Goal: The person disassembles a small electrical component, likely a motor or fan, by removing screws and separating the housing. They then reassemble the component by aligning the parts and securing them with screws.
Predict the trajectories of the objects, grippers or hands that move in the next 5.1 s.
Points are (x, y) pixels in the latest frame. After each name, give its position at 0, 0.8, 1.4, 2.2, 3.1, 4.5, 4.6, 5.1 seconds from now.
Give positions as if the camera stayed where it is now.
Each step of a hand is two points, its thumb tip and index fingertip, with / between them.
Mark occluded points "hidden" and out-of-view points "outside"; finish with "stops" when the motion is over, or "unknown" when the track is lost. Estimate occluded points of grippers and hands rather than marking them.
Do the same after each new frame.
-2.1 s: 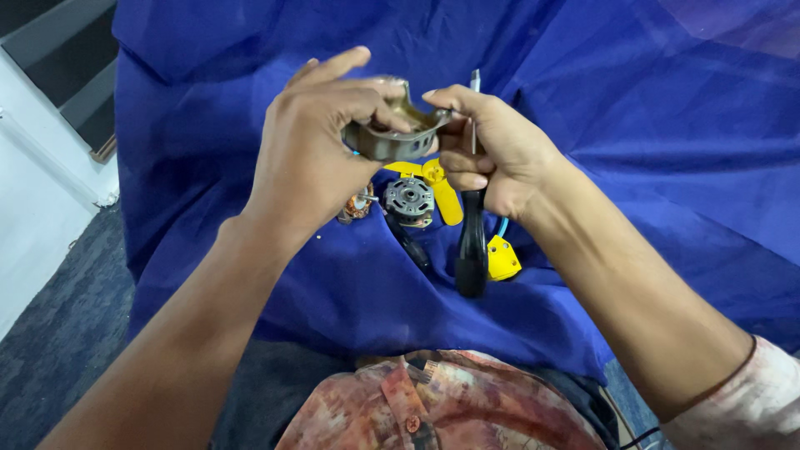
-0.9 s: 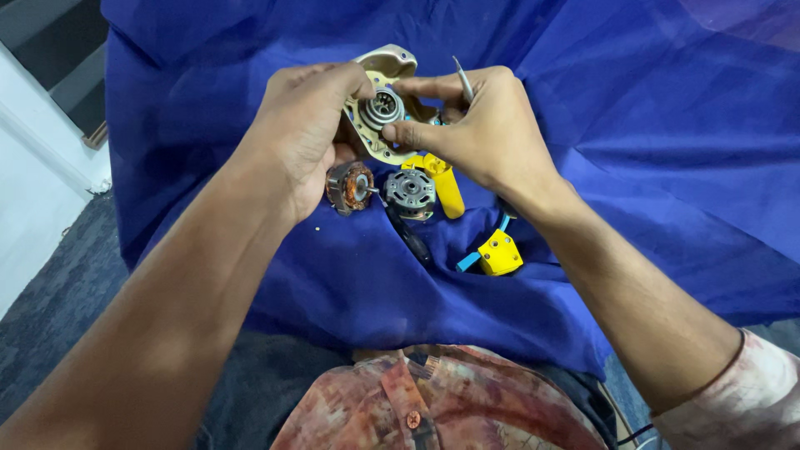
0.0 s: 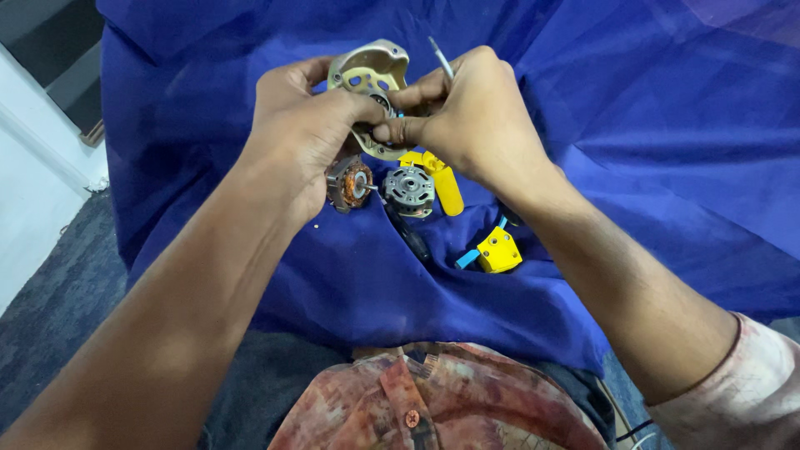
brass-toned metal motor end cover: (372, 100) (379, 98) (379, 102) (379, 93) (373, 94) (395, 80) (397, 82) (385, 77)
black-handled flathead screwdriver: (480, 135) (491, 128) (487, 130) (491, 123) (502, 118) (494, 120) (492, 123) (482, 127)
left hand: (379, 113)/(369, 70) (382, 95)/(366, 66) (383, 109)/(359, 68) (381, 92)/(359, 60) (386, 97)/(382, 75) (417, 79)/(393, 53) (412, 84)/(388, 62) (395, 72)/(379, 54)
right hand: (379, 127)/(381, 96) (392, 132)/(407, 99) (388, 138)/(408, 104) (390, 127)/(409, 98) (406, 105)/(410, 65) (417, 69)/(436, 69) (423, 83)/(440, 82) (408, 80)/(408, 68)

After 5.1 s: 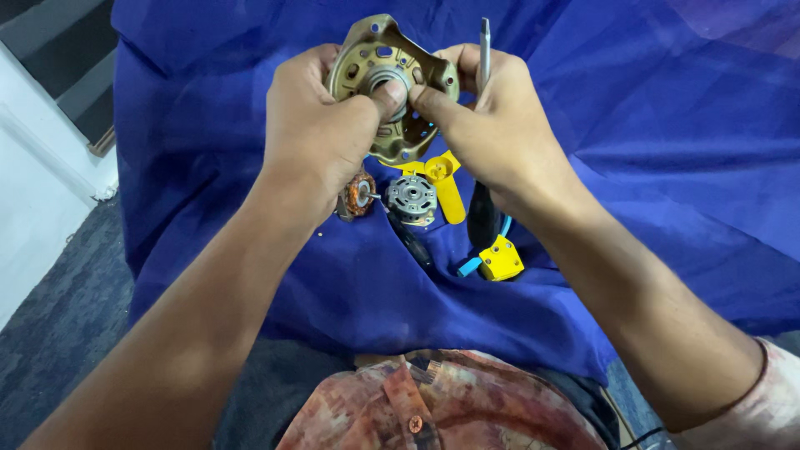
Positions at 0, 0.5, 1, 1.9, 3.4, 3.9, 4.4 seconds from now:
brass-toned metal motor end cover: (389, 90) (390, 82) (390, 95) (399, 72) (405, 76) (437, 63) (454, 69)
black-handled flathead screwdriver: (484, 138) (483, 136) (470, 147) (483, 152) (491, 158) (485, 152) (496, 151)
left hand: (398, 85)/(383, 68) (421, 73)/(406, 74) (409, 88)/(371, 85) (397, 53)/(381, 30) (394, 58)/(399, 33) (424, 27)/(417, 25) (469, 27)/(459, 28)
right hand: (411, 93)/(411, 81) (418, 85)/(419, 81) (409, 101)/(412, 89) (425, 81)/(430, 84) (420, 64)/(454, 92) (442, 38)/(460, 71) (462, 32)/(473, 59)

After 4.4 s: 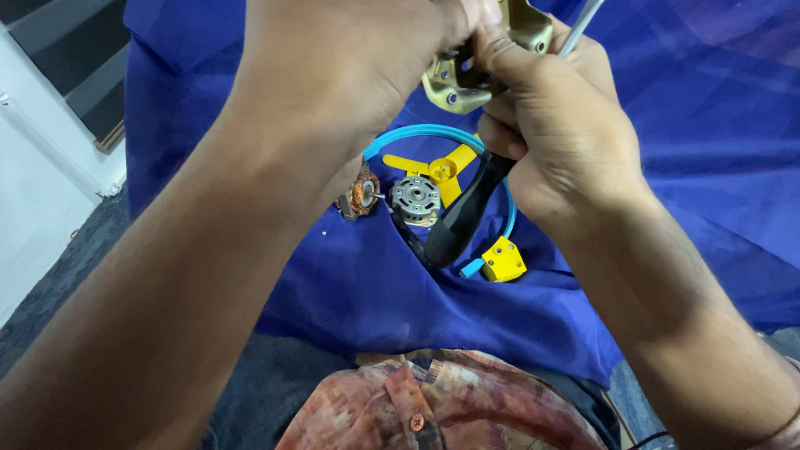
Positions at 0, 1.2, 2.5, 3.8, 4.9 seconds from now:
brass-toned metal motor end cover: (472, 53) (439, 54) (435, 69) (419, 73) (429, 70)
black-handled flathead screwdriver: (510, 140) (523, 137) (509, 120) (514, 124) (523, 118)
left hand: (492, 8)/(482, 8) (443, 20)/outside (427, 61)/(423, 51) (427, 53)/(410, 60) (421, 50)/(410, 44)
right hand: (481, 16)/(492, 44) (455, 40)/(461, 60) (431, 96)/(427, 48) (440, 80)/(425, 62) (442, 89)/(431, 51)

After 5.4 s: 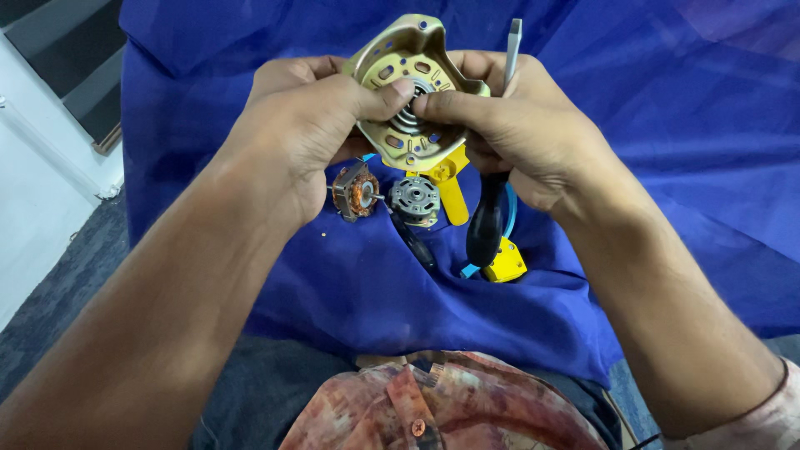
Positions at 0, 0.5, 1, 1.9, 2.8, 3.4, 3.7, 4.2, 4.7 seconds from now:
brass-toned metal motor end cover: (410, 95) (406, 113) (417, 141) (389, 179) (386, 116) (389, 107) (384, 98) (385, 96) (379, 110)
black-handled flathead screwdriver: (498, 150) (487, 170) (483, 187) hidden (470, 188) (458, 182) (453, 179) (450, 176) (441, 185)
left hand: (405, 82)/(387, 81) (399, 107)/(384, 96) (417, 131)/(401, 125) (372, 153)/(373, 171) (373, 97)/(330, 71) (358, 59)/(377, 72) (393, 86)/(383, 69) (380, 76)/(375, 62) (379, 91)/(385, 85)
right hand: (421, 103)/(414, 83) (403, 129)/(401, 110) (416, 147)/(412, 131) (410, 185)/(397, 158) (435, 101)/(427, 117) (435, 83)/(411, 62) (431, 81)/(414, 55) (432, 80)/(417, 51) (425, 94)/(410, 69)

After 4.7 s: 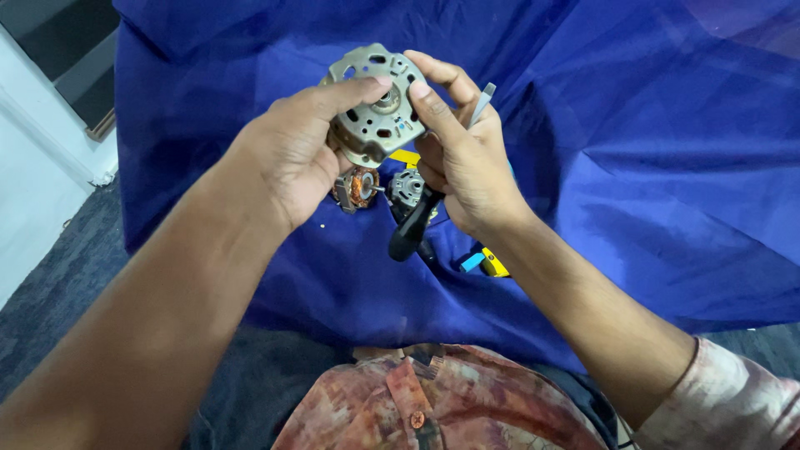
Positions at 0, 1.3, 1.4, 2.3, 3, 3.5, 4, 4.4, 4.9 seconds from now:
brass-toned metal motor end cover: (375, 105) (366, 136) (359, 141) (339, 143) (335, 136) (336, 147) (336, 152) (334, 153) (339, 166)
black-handled flathead screwdriver: (436, 181) (427, 190) (421, 192) (419, 202) (441, 176) (444, 186) (440, 189) (437, 188) (443, 197)
left hand: (375, 85)/(382, 80) (359, 119)/(362, 111) (352, 121)/(357, 111) (328, 126)/(329, 116) (325, 110)/(328, 106) (335, 122)/(334, 118) (333, 127)/(334, 121) (330, 131)/(335, 127) (334, 145)/(340, 134)
right hand: (421, 89)/(407, 64) (399, 105)/(381, 91) (391, 109)/(373, 94) (423, 139)/(404, 171) (380, 137)/(373, 155) (387, 150)/(383, 163) (371, 149)/(371, 174) (372, 151)/(368, 174) (370, 161)/(371, 186)

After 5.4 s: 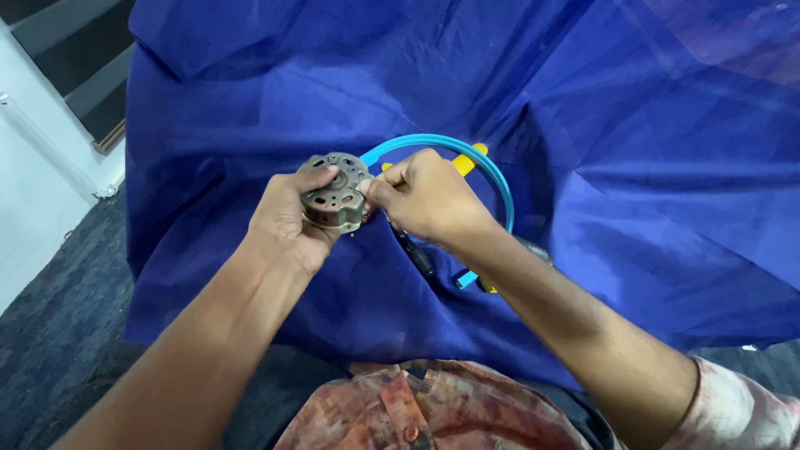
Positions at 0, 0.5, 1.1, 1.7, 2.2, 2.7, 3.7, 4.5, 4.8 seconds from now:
brass-toned metal motor end cover: (334, 191) (337, 186) (344, 173) (339, 167) (338, 178) (342, 191) (332, 194) (330, 206) (333, 201)
black-handled flathead screwdriver: (450, 222) (441, 234) (427, 215) (415, 219) (443, 193) (435, 193) stops
left hand: (329, 170)/(336, 164) (328, 166)/(328, 162) (324, 137)/(337, 140) (321, 122)/(332, 135) (341, 142)/(338, 142) (346, 154)/(347, 154) (339, 157)/(340, 161) (341, 170)/(348, 174) (344, 165)/(348, 170)
right hand: (366, 188)/(370, 213) (383, 162)/(373, 196) (349, 183)/(352, 152) (343, 183)/(362, 157) (393, 134)/(383, 156) (359, 168)/(365, 184) (359, 174)/(372, 202) (358, 195)/(401, 227) (359, 186)/(403, 221)

